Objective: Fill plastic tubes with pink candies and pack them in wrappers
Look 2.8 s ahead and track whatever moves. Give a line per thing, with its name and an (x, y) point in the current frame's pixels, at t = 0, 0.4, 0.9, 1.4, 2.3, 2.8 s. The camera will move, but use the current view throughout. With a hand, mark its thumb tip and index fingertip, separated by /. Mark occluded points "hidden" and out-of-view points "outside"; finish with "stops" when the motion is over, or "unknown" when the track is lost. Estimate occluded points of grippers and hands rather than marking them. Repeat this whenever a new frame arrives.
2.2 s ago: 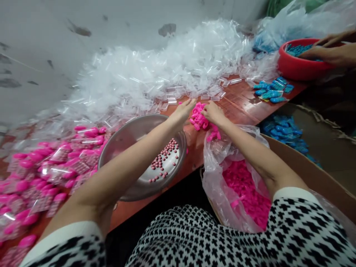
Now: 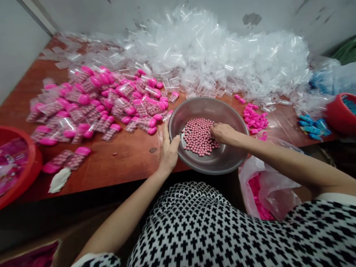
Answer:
clear plastic tube: (211, 133) (194, 131) (216, 121) (217, 121) (215, 126) (222, 124)
pink tube cap: hidden hidden hidden hidden (257, 132) (225, 121)
right hand: (214, 134)/(212, 135) (195, 139)/(192, 133) (216, 129)/(214, 116) (223, 124)/(222, 122) (258, 132)/(258, 130) (223, 126)/(223, 120)

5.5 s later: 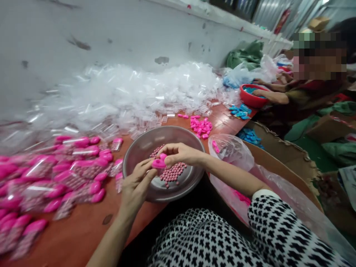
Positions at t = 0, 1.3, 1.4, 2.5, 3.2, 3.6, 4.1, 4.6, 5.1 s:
clear plastic tube: (154, 164) (96, 176) (97, 174) hidden hidden hidden hidden hidden hidden
pink tube cap: (160, 162) (103, 167) (103, 165) hidden hidden hidden hidden hidden hidden
clear plastic tube: hidden hidden hidden (172, 115) (166, 158) (158, 152) (169, 163) (151, 162) (163, 157)
left hand: (157, 168)/(160, 162) (98, 169)/(97, 167) (98, 170)/(94, 168) (142, 165)/(143, 153) (158, 155)/(159, 154) (157, 156)/(158, 153) (138, 164)/(144, 158) (145, 163)/(142, 152) (167, 159)/(165, 155)
right hand: (163, 163)/(159, 157) (188, 128)/(189, 128) (189, 128)/(190, 128) (176, 115)/(175, 115) (167, 172)/(150, 156) (157, 161)/(151, 145) (172, 166)/(173, 166) (160, 171)/(151, 157) (167, 157)/(165, 152)

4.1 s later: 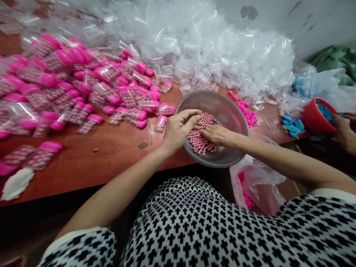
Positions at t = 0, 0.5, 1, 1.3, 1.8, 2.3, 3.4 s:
clear plastic tube: (202, 132) (201, 121) (211, 124) (212, 123) (207, 129) (197, 133) (201, 125)
pink tube cap: hidden hidden hidden hidden (269, 92) (236, 96) (230, 111)
left hand: (204, 116)/(203, 114) (201, 119)/(200, 107) (223, 127)/(221, 123) (228, 128)/(222, 123) (228, 131)/(223, 125) (216, 123)/(213, 120) (224, 126)/(216, 121)
right hand: (205, 136)/(204, 137) (207, 135)/(204, 117) (228, 126)/(224, 120) (231, 123)/(228, 119) (234, 126)/(229, 119) (235, 96)/(232, 96) (232, 122)/(228, 112)

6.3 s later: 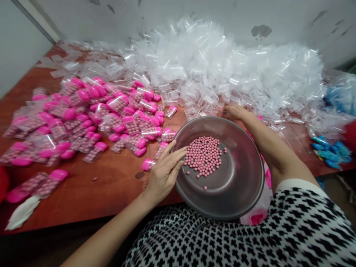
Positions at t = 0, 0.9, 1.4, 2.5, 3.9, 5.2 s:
clear plastic tube: (224, 111) (193, 160) (208, 158) (215, 158) (220, 159) (212, 165)
pink tube cap: hidden hidden hidden (263, 152) (237, 155) (222, 166)
left hand: (181, 162)/(188, 152) (180, 160)/(191, 152) (204, 164)/(207, 149) (218, 161)/(213, 153) (225, 165)/(222, 155) (217, 169)/(223, 165)
right hand: (224, 117)/(223, 113) (195, 168)/(194, 162) (210, 170)/(207, 159) (263, 154)/(257, 151) (240, 162)/(236, 148) (225, 173)/(214, 159)

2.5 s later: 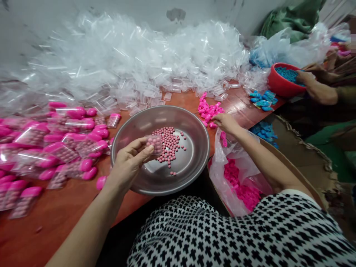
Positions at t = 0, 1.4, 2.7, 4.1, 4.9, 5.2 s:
clear plastic tube: (154, 145) (147, 143) (145, 152) hidden hidden hidden
pink tube cap: (213, 122) (163, 132) (153, 148) hidden hidden hidden
left hand: (155, 145)/(154, 141) (146, 145)/(153, 139) (148, 153)/(155, 147) (141, 147)/(141, 136) (142, 155)/(146, 146) (142, 155)/(145, 146)
right hand: (213, 123)/(209, 122) (163, 137)/(164, 127) (157, 152)/(144, 146) (215, 129)/(211, 127) unknown

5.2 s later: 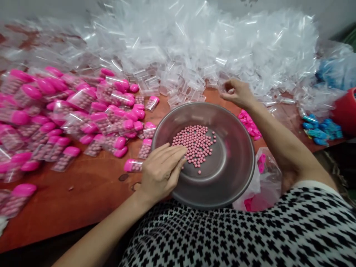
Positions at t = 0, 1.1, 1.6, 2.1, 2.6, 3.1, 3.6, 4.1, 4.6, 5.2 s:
clear plastic tube: (222, 87) (186, 146) (209, 155) (208, 156) (202, 152) (205, 157) (206, 166) (199, 169) (203, 169) (198, 167)
pink tube cap: hidden hidden hidden hidden hidden (264, 158) (216, 165) (208, 168) (217, 170) (210, 166)
left hand: (183, 159)/(189, 151) (176, 152)/(179, 134) (210, 164)/(212, 148) (210, 164)/(206, 149) (206, 149)/(202, 145) (211, 156)/(208, 148) (215, 175)/(216, 162) (207, 172)/(212, 166) (210, 175)/(213, 165) (204, 168)/(216, 167)
right hand: (221, 98)/(219, 91) (188, 158)/(183, 142) (213, 165)/(209, 143) (209, 161)/(211, 157) (266, 144)/(262, 144) (263, 156)/(263, 154) (217, 173)/(213, 160) (210, 177)/(206, 165) (230, 177)/(217, 157) (205, 164)/(196, 162)

